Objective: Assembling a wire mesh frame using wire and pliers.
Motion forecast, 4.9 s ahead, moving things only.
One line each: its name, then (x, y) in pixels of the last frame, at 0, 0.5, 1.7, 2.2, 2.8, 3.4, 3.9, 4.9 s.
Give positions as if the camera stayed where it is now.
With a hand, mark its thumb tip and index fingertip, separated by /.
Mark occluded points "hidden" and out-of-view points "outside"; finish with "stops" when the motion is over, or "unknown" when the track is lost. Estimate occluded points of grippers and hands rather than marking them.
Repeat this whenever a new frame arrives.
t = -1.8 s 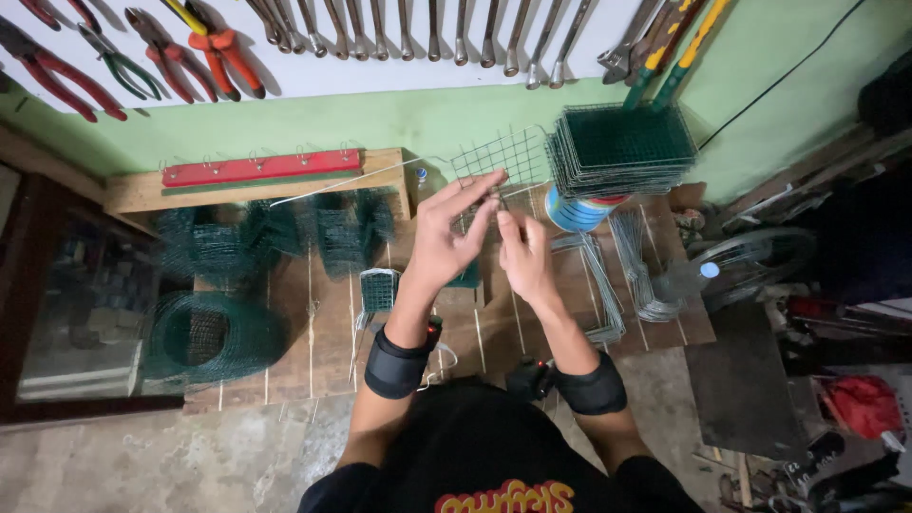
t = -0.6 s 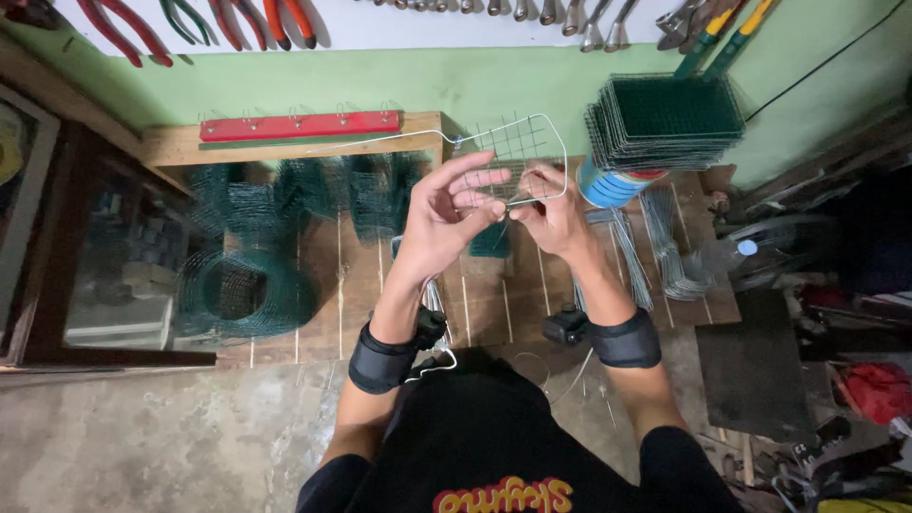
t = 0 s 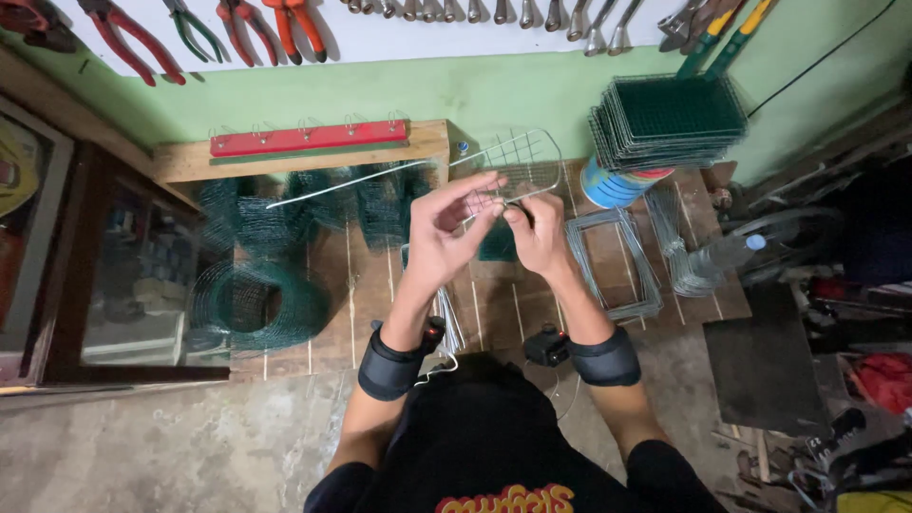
wire mesh panel with bent wire frame: (513, 167) (505, 159) (499, 181) (495, 182) (563, 156) (599, 161) (607, 165) (611, 173)
red-handled pliers: (516, 211) (554, 192) (528, 226) (525, 228) (590, 211) (636, 211) (653, 211) (663, 218)
left hand: (495, 209)/(492, 172) (491, 207)/(482, 160) (465, 212)/(451, 190) (458, 210)/(447, 192) (536, 207)/(524, 165) (581, 192)/(571, 171) (592, 199)/(587, 173) (619, 220)/(618, 179)
right hand: (503, 213)/(515, 217) (535, 187)/(523, 196) (517, 209)/(501, 216) (512, 211)/(497, 218) (583, 191)/(563, 198) (622, 192)/(604, 199) (637, 198)/(625, 202) (648, 203)/(631, 216)

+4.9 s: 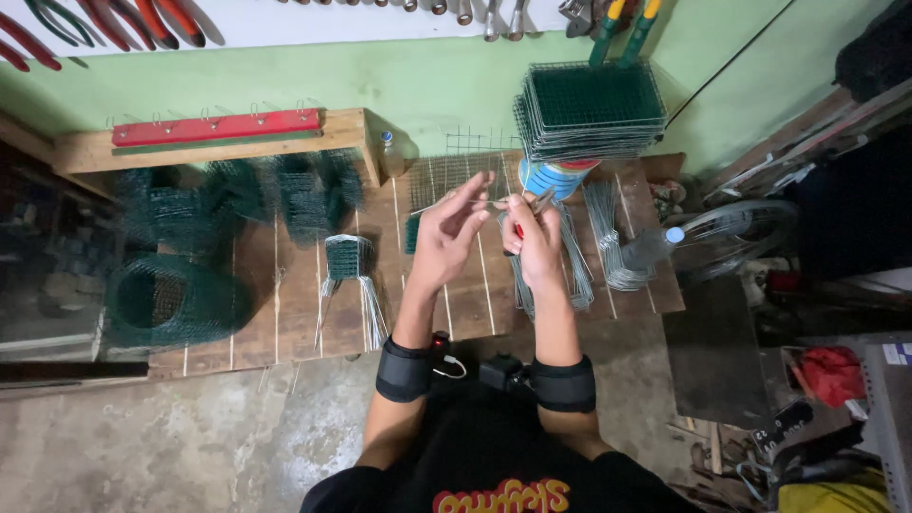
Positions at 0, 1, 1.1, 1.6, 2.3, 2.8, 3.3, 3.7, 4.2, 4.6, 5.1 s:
wire mesh panel with bent wire frame: (475, 168) (474, 169) (473, 170) (472, 172) (480, 172) (512, 198) (509, 177) (501, 174) (495, 179) (493, 159) (492, 162)
red-handled pliers: (532, 214) (530, 214) (528, 215) (519, 220) (524, 229) (559, 210) (573, 211) (564, 218) (556, 216) (509, 218) (508, 216)
left hand: (486, 217)/(480, 174) (493, 217)/(478, 173) (490, 215)/(473, 174) (480, 210)/(464, 173) (472, 206)/(474, 175) (468, 223)/(471, 200) (493, 221)/(484, 185) (490, 210)/(484, 180) (484, 215)/(482, 182) (489, 207)/(484, 175) (491, 209)/(484, 179)
right hand: (515, 199)/(501, 212) (513, 201)/(500, 213) (511, 202)/(497, 216) (498, 209)/(502, 231) (501, 218)/(513, 240) (547, 204)/(536, 191) (568, 187)/(551, 186) (559, 190)/(544, 187) (560, 192)/(550, 207) (498, 222)/(493, 219) (503, 214)/(498, 208)

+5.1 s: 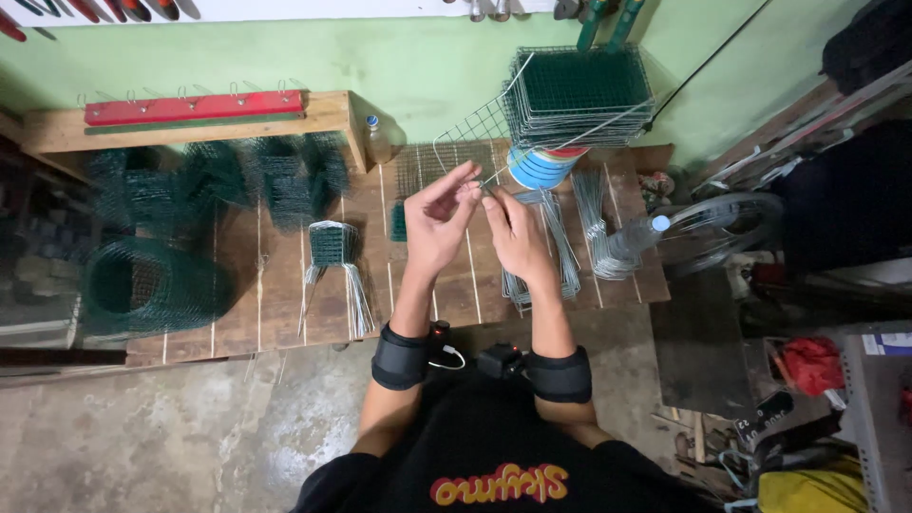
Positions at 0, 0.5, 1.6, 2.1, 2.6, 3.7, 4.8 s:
wire mesh panel with bent wire frame: (477, 145) (489, 158) (511, 175) (485, 155) (484, 160) (473, 155) (465, 165)
red-handled pliers: (493, 201) hidden (516, 217) (502, 208) hidden (552, 208) (542, 215)
left hand: (476, 194)/(469, 163) (474, 196)/(474, 169) (496, 221)/(502, 191) (486, 208)/(483, 178) (478, 202)/(476, 175) (471, 202)/(463, 164) (459, 198)/(456, 171)
right hand: (488, 199)/(484, 193) (486, 201)/(478, 213) (501, 217)/(500, 195) (495, 201)/(489, 204) (487, 205)/(480, 210) (543, 184)/(527, 196) (532, 192)/(522, 204)

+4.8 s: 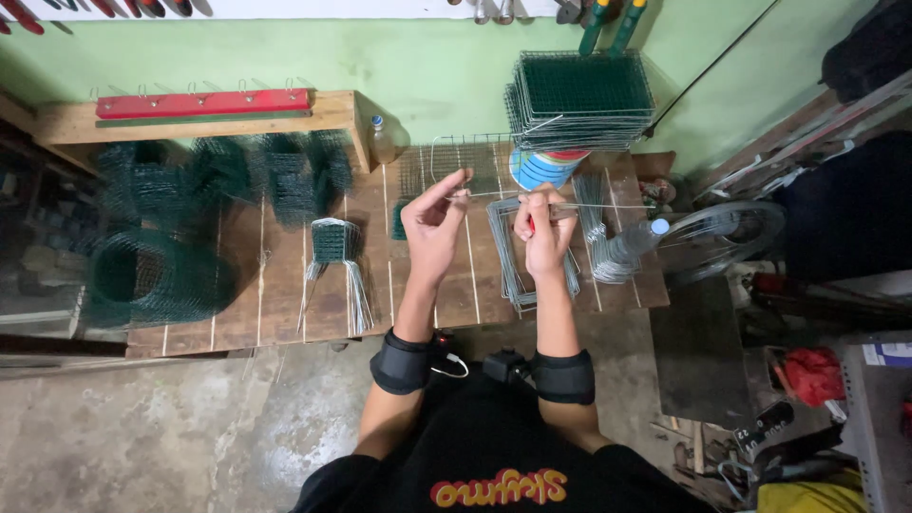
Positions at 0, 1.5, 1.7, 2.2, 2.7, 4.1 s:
wire mesh panel with bent wire frame: (472, 165) (473, 160) (468, 168) (467, 169) (465, 166) (447, 158)
red-handled pliers: (546, 217) (545, 218) (541, 219) (539, 219) (539, 219) (519, 220)
right hand: (537, 194)/(526, 205) (536, 194)/(524, 204) (532, 197)/(520, 208) (529, 194)/(519, 204) (529, 193)/(518, 203) (509, 194)/(497, 206)

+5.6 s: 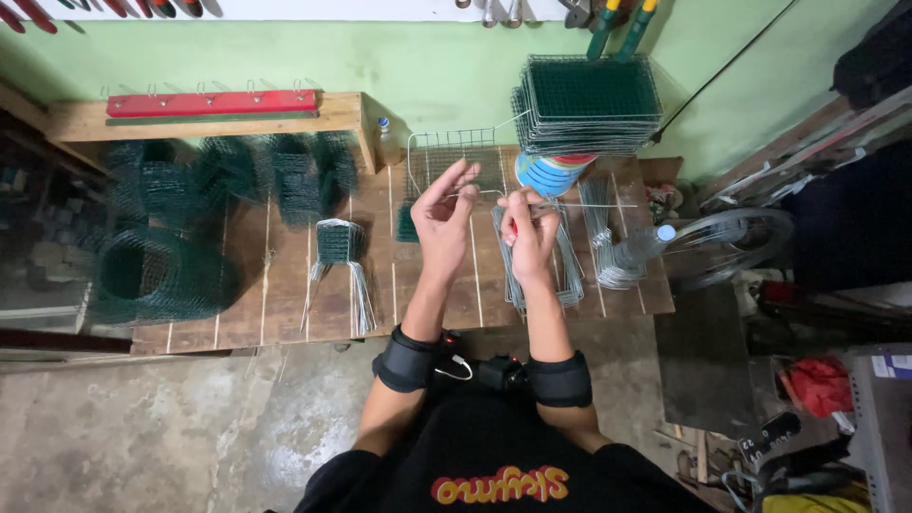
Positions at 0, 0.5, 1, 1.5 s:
left hand: (471, 189)/(463, 161) (491, 205)/(475, 158) (488, 197)/(474, 164) (487, 193)/(478, 170)

